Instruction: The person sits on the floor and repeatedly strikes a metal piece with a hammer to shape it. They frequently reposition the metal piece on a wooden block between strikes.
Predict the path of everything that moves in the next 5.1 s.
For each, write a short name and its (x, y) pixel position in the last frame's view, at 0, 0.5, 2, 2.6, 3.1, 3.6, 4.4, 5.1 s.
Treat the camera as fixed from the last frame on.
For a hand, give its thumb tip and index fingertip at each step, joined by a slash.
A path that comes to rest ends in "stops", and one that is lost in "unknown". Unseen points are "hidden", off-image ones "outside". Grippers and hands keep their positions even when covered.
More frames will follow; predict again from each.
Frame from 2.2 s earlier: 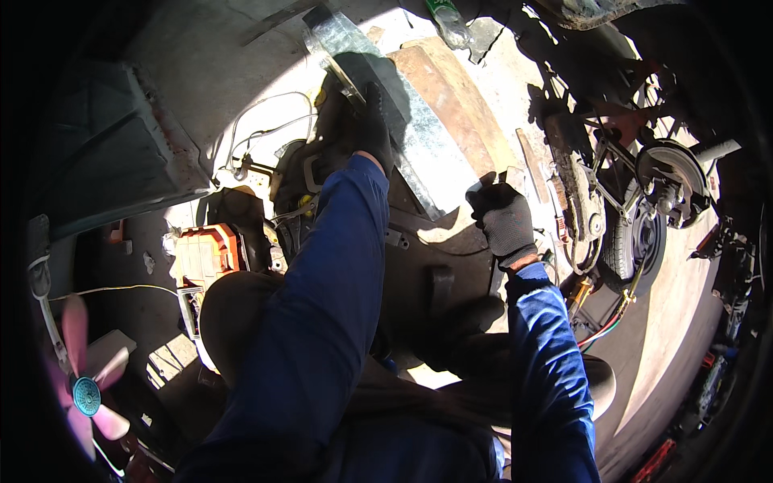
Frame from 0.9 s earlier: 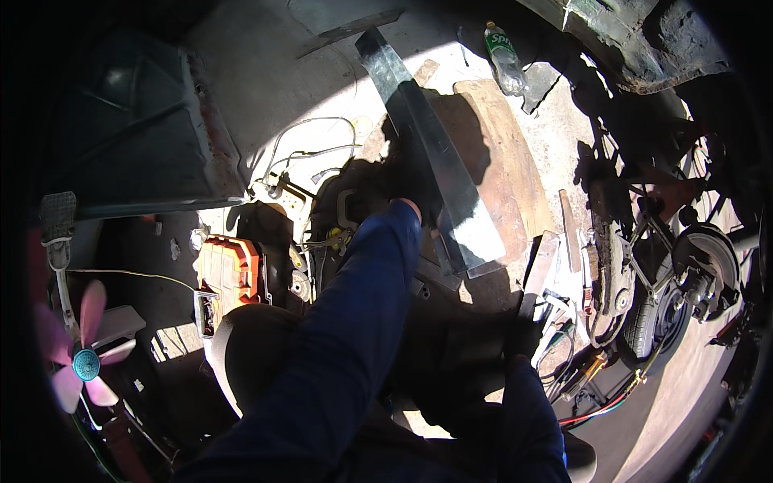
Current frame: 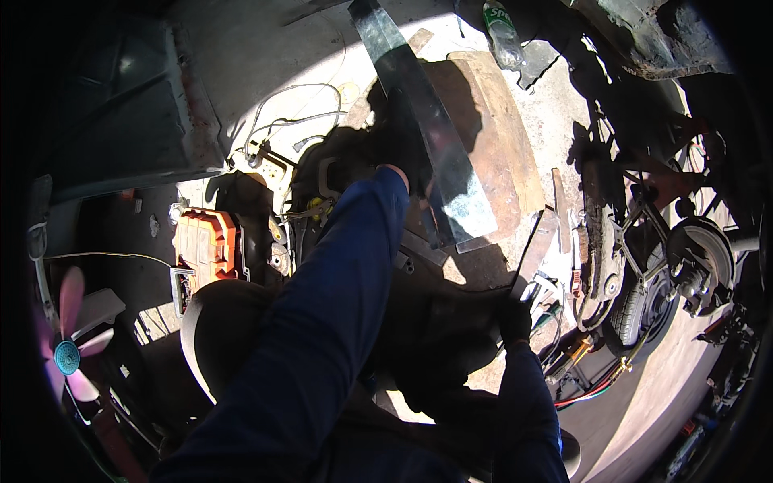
shiny tapered sheet metal panel: (425, 121) (429, 115) (457, 105) (453, 108) (451, 103) (447, 105) (464, 169) (477, 167)
rusty flat steel striking bar: (531, 263) (572, 228) (550, 172) (561, 186) (533, 219) (512, 222) (502, 198) (599, 104)
left hand: (395, 140)/(394, 147) (403, 112)/(409, 113) (443, 137)/(423, 108) (415, 104)/(446, 116) (422, 102)/(445, 120) (410, 96)/(437, 115) (456, 191)/(465, 197) (464, 184)/(477, 193)
right hand: (499, 305)/(504, 308) (550, 284)/(552, 298) (542, 275)/(542, 305) (549, 283)/(549, 308) (514, 295)/(522, 317) (496, 296)/(509, 316) (536, 266)/(551, 283) (610, 212)/(592, 235)

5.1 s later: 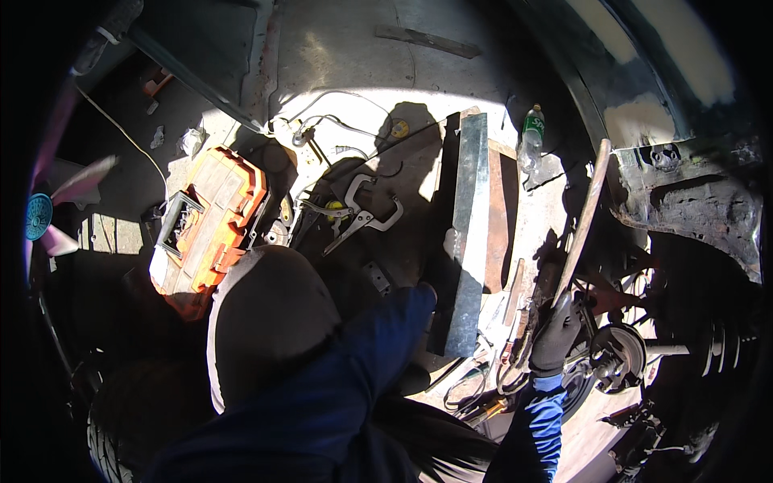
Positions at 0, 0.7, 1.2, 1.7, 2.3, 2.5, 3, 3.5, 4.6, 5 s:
shiny tapered sheet metal panel: (470, 235) (467, 245) (466, 258) (462, 278) (461, 279) (461, 277) (454, 290) (451, 293) (453, 296) (461, 265)
rusty flat steel striking bar: (583, 229) (489, 282) (491, 309) (500, 252) (575, 227) (502, 262) (554, 227) (601, 222) (488, 246) (486, 258)
left hand: (456, 244)/(460, 255) (457, 257)/(456, 262) (454, 211)/(473, 222) (449, 234)/(462, 251) (451, 239)/(459, 258) (452, 236)/(465, 252) (448, 267)/(448, 267) (442, 272)/(443, 261) (446, 264)/(462, 267) (451, 235)/(460, 256)
right hand: (564, 299)/(545, 312) (474, 338)/(471, 348) (468, 360)/(470, 367) (509, 306)/(507, 321) (545, 300)/(532, 314) (510, 307)/(508, 325) (549, 294)/(536, 305) (558, 278)/(541, 294) (526, 283)/(523, 303) (487, 317)/(485, 334)

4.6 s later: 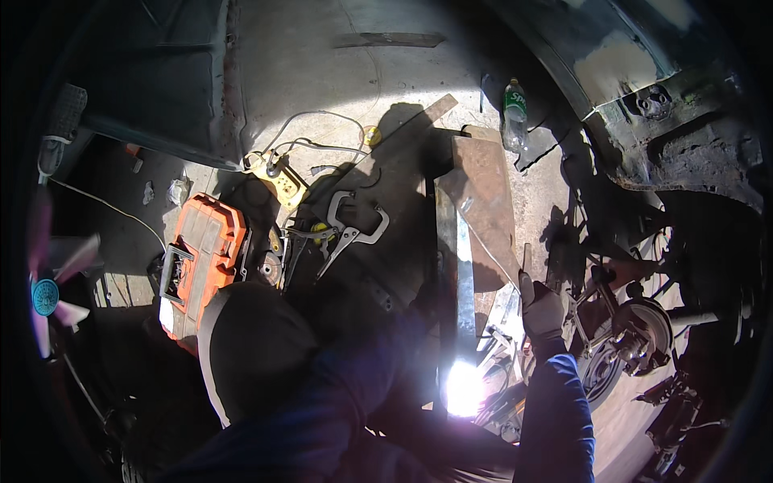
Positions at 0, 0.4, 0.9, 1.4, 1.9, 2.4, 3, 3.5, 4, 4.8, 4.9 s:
shiny tapered sheet metal panel: (458, 292) (460, 260) (463, 239) (458, 221) (459, 202) (459, 165) (466, 162) (462, 162) (467, 182) (463, 193) (465, 190)
rusty flat steel striking bar: (483, 235) (483, 249) (626, 215) (497, 255) (503, 262) (497, 270) (544, 240) (494, 266) (520, 256) (549, 231) (507, 242)
left hand: (445, 261)/(463, 261) (442, 231)/(458, 250) (447, 221)/(457, 223) (439, 225)/(437, 199) (446, 230)/(443, 237) (438, 167)/(450, 177) (443, 171)/(464, 180) (444, 170)/(450, 182) (447, 203)/(463, 215) (448, 222)/(461, 234) (449, 221)/(458, 230)
right hand: (529, 268)/(531, 290) (493, 311)/(495, 328) (560, 298)/(538, 311) (519, 314)/(516, 330) (495, 330)/(497, 351) (496, 341)/(489, 356) (529, 326)/(514, 337) (489, 328)/(486, 344) (512, 328)/(500, 348) (540, 301)/(535, 320) (524, 303)/(523, 323)

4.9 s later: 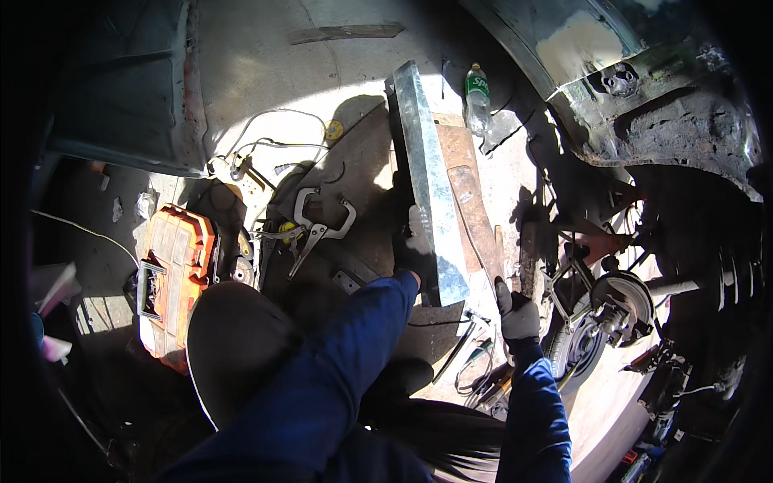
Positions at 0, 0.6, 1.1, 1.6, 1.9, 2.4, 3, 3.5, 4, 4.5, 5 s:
shiny tapered sheet metal panel: (430, 181) (418, 198) (433, 228) (426, 233) (423, 251) (458, 246) (456, 134) (463, 103) (457, 136) (427, 164) (425, 172)
rusty flat steel striking bar: (477, 229) (449, 306) (427, 367) stops
left hand: (416, 213)/(426, 221) (401, 206)/(402, 203) (395, 221)/(423, 224) (378, 224)/(403, 237) (370, 221)/(385, 224) (387, 162)/(436, 178) (429, 189)/(453, 180) (467, 257)/(478, 223) (443, 206)/(475, 154) (294, 84)/(415, 82) (313, 108)/(374, 85)
right hand: (499, 288)/(500, 308) (419, 328)/(423, 340) (468, 344)/(457, 308) (473, 314)/(459, 301) (464, 335)/(449, 320) (478, 385)/(480, 357) (417, 380)/(501, 307) (432, 333)/(506, 298) (439, 350)/(500, 306) (435, 363)/(493, 316) (446, 357)/(516, 321)

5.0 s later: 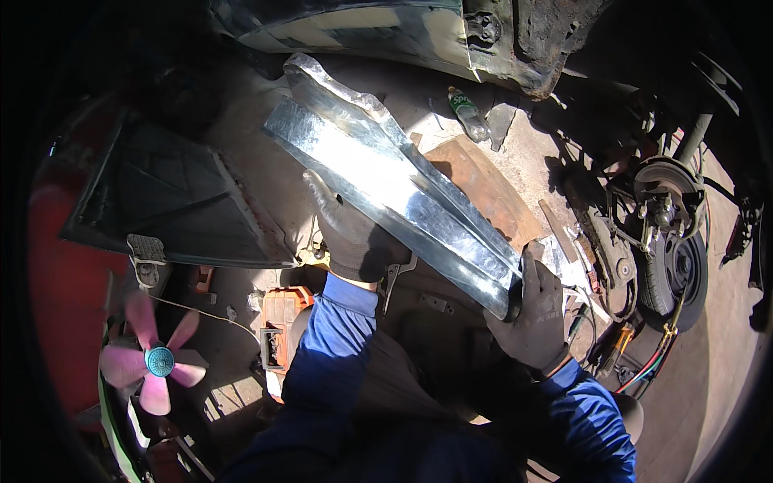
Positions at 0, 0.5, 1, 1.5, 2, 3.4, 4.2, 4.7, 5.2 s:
shiny tapered sheet metal panel: (386, 181) (381, 175) (379, 177) (384, 178) (388, 186) (463, 233) (452, 243) (422, 241) (460, 249)
left hand: (315, 181)/(345, 155) (363, 177)/(351, 154) (329, 179)/(353, 150) (329, 179)/(357, 154) (342, 174)/(377, 156) (420, 256)/(423, 245) (424, 237)/(414, 218) (410, 236)/(402, 227) (443, 252)/(426, 250)
right hand: (496, 310)/(532, 251) (487, 315)/(522, 259) (479, 324)/(507, 269) (477, 327)/(497, 277) (480, 321)/(490, 298) (550, 266)/(552, 259) (548, 217)/(554, 198) (506, 318)/(517, 321) (520, 310)/(520, 319)

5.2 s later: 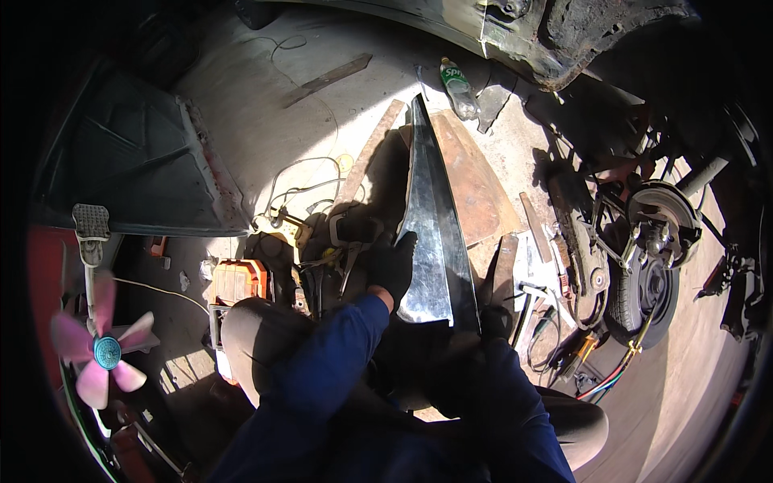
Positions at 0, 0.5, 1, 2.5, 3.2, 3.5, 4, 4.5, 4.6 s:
shiny tapered sheet metal panel: (432, 235) (433, 255) (444, 231) (436, 263) (408, 201) (443, 227) (456, 245) (443, 249) (442, 235)
rusty flat steel striking bar: (501, 278) (532, 270) (547, 213) (464, 141) (482, 173) (469, 190) (461, 214) (449, 216) (457, 211)
left hand: (413, 238)/(393, 231) (406, 248)/(402, 245) (418, 232)/(421, 241) (417, 268)/(410, 264) (409, 248)/(402, 246) (433, 257)/(430, 265) (438, 246)/(432, 252) (430, 216)/(426, 229) (428, 197)/(423, 214)
right hand: (485, 303)/(484, 311) (528, 288)/(527, 298) (558, 275)/(562, 264) (511, 187)/(510, 180) (497, 239)/(498, 236) (486, 254)/(489, 251) (490, 276)/(494, 266) (481, 285)/(488, 273) (484, 277)/(492, 271)

